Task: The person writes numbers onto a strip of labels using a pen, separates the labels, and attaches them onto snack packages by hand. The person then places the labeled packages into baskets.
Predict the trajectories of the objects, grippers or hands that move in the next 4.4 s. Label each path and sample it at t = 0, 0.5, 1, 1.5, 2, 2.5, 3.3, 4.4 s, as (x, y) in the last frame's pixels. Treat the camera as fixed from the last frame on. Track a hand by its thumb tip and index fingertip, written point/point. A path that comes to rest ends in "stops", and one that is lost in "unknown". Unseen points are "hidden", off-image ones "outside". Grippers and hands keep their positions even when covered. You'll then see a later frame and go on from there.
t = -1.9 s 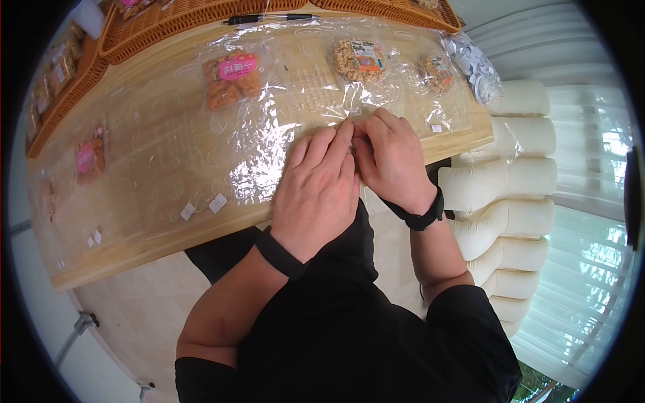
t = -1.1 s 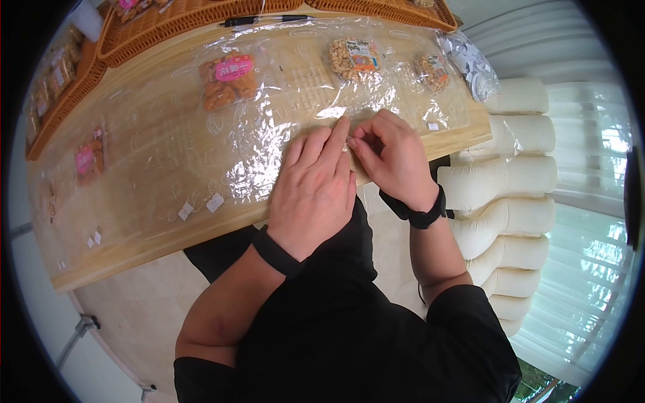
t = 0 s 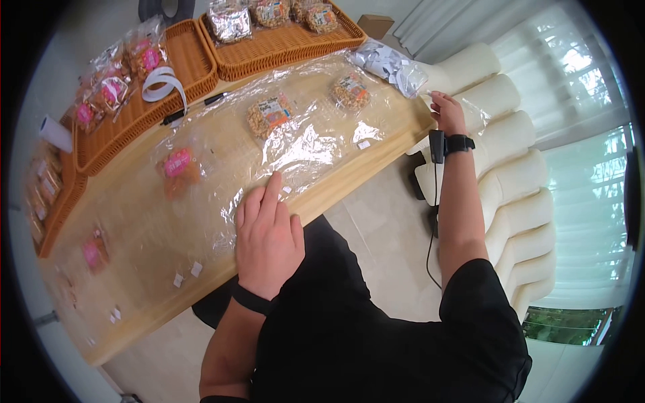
small white label: (428, 96) (416, 89) hidden hidden hidden hidden hidden hidden
right hand: (432, 92)/(431, 93) (414, 89)/(413, 91) (408, 91)/(409, 89) (410, 89)/(410, 89) (410, 87)/(411, 85) (372, 120)/(371, 117) (288, 184)/(289, 180) (324, 170)/(326, 168)

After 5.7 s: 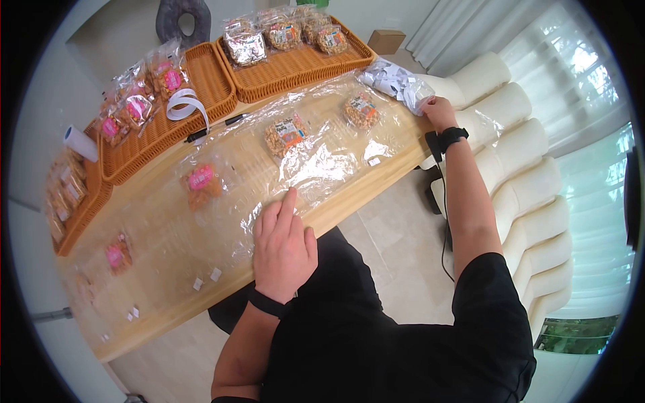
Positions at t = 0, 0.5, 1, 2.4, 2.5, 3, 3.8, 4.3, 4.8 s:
left hand: (306, 232)/(298, 225) (307, 231)/(298, 223) (302, 231)/(296, 224) (202, 289)/(198, 282) (204, 289)/(201, 283) stops
right hand: (420, 105)/(420, 107) (420, 105)/(422, 104) (440, 112)/(438, 104) (221, 273)/(214, 268) (221, 273)/(214, 268) (222, 272)/(212, 268) (223, 271)/(218, 269) stops

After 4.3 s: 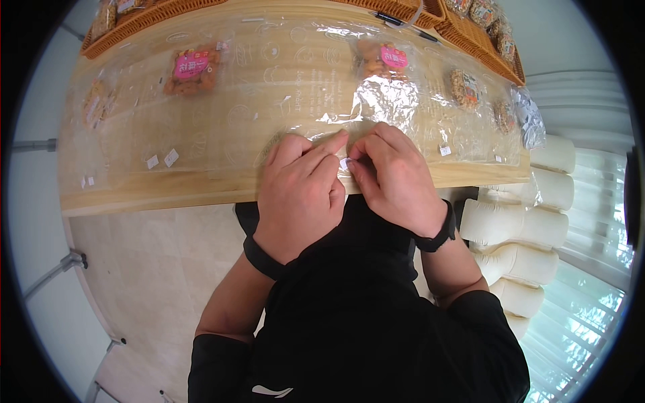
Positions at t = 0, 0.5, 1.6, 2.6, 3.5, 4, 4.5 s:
right hand: (359, 162)/(364, 158) (357, 160)/(362, 156) (361, 172)/(366, 166) (357, 166)/(362, 162) (355, 170)/(359, 167) (356, 173)/(354, 167) (356, 169)/(347, 158)

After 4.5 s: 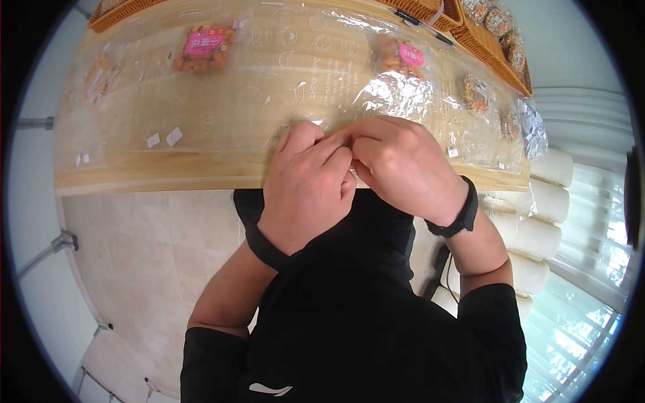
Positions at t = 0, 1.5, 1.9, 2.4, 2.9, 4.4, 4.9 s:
small white label: hidden hidden (355, 150) (372, 150) (500, 150) hidden hidden
left hand: (338, 166)/(339, 163) (337, 164)/(339, 161) (337, 165)/(337, 163) (335, 165)/(342, 157) (339, 164)/(350, 157) (345, 168)/(345, 177) (341, 166)/(341, 175)
right hand: (369, 162)/(360, 151) (364, 159)/(369, 157) (367, 158)/(373, 153) (379, 150)/(385, 150) (501, 155)/(501, 155) (531, 157)/(531, 156) (527, 157)/(526, 162)

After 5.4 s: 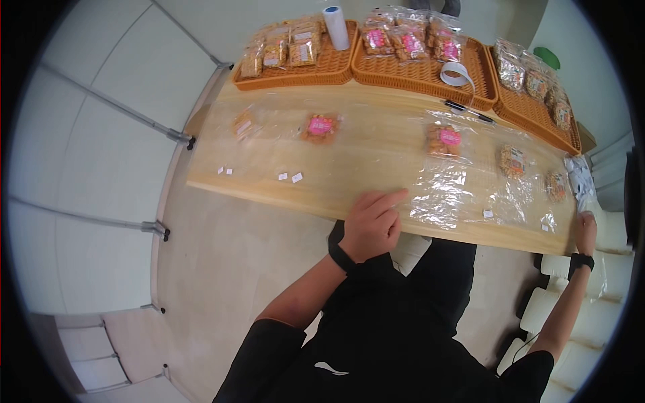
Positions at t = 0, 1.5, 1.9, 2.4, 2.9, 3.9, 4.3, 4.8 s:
small white label: (297, 177) (297, 177) (297, 178) (297, 177) (301, 177) hidden hidden (341, 162)
left hand: (391, 212)/(388, 221) (296, 182)/(296, 177) (295, 183)/(295, 176) (295, 183)/(295, 177) (297, 183)/(296, 179) (298, 185)/(295, 184) (298, 184)/(297, 178) (296, 183)/(298, 174)
right hand: (582, 217)/(581, 216) (310, 178)/(305, 169) (306, 178)/(302, 171) (305, 177)/(304, 175) (306, 176)/(305, 172) (306, 182)/(307, 171) (306, 183)/(307, 172) (351, 158)/(352, 157)

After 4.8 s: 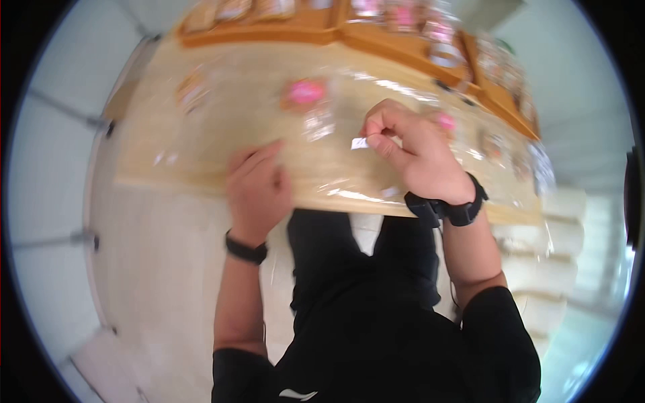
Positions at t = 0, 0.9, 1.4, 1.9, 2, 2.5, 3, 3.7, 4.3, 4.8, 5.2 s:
small white label: (360, 143) (544, 200) hidden hidden hidden hidden hidden hidden hidden hidden hidden
left hand: (275, 170)/(279, 157) (264, 171)/(276, 147) (263, 166)/(267, 150) (265, 165)/(269, 150) (266, 165)/(269, 150) (270, 165)/(278, 143) (280, 169)/(277, 179) (159, 197)/(149, 187) (165, 174)/(158, 171) (163, 175)/(162, 171) (163, 174)/(162, 168)
right hand: (374, 139)/(374, 137) (546, 200)/(542, 200) (540, 192)/(536, 195) (539, 191)/(538, 193) (538, 190)/(538, 193) (535, 192)/(533, 192) (541, 192)/(539, 196) (481, 130)/(483, 125) (168, 168)/(164, 162) (179, 162)/(171, 158) (180, 160)/(174, 155)

